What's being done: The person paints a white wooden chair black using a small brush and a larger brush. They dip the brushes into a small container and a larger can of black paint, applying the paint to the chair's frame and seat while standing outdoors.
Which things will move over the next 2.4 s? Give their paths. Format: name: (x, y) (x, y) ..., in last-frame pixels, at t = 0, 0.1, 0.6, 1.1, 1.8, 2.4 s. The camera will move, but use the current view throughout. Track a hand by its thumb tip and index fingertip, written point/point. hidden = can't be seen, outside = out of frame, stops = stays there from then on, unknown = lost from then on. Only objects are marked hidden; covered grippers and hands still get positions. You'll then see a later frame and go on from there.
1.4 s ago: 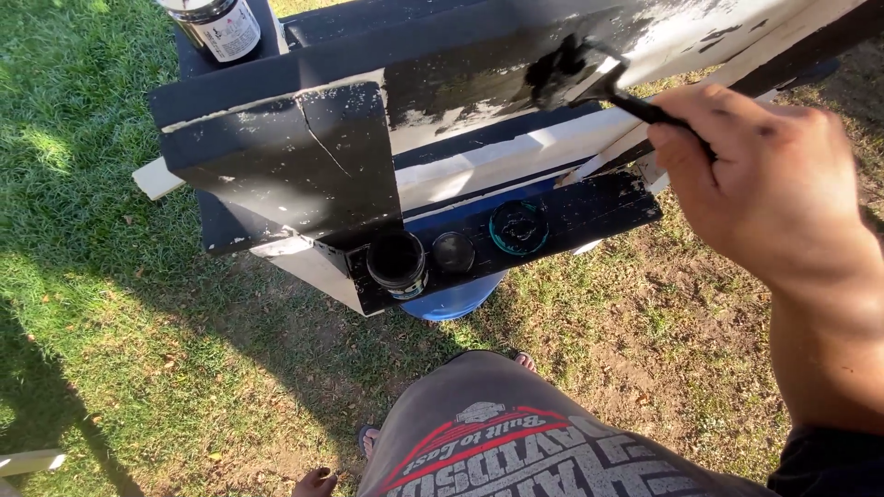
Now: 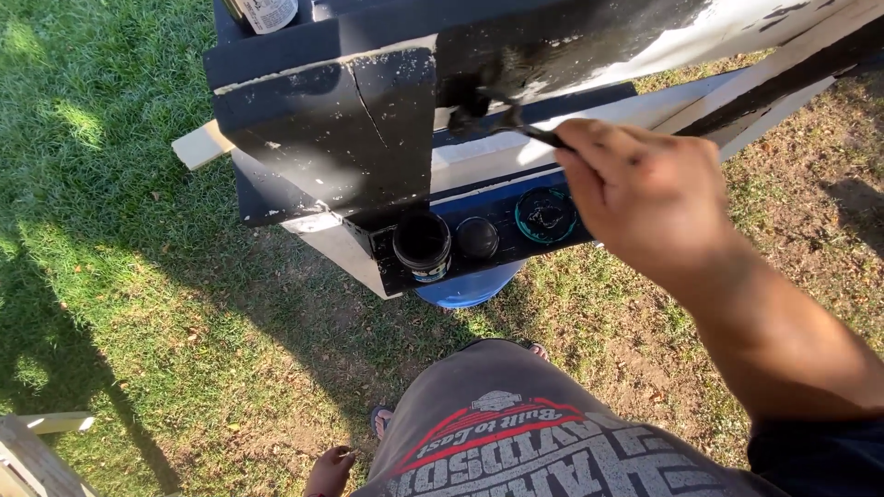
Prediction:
black paintbrush: (522, 127) (491, 135) (488, 134) (498, 132) (511, 116) (523, 119)
right hand: (568, 142)/(559, 140) (542, 148)/(535, 143) (535, 151)/(529, 138) (546, 150)/(541, 133) (557, 138)/(550, 125) (564, 141)/(563, 121)

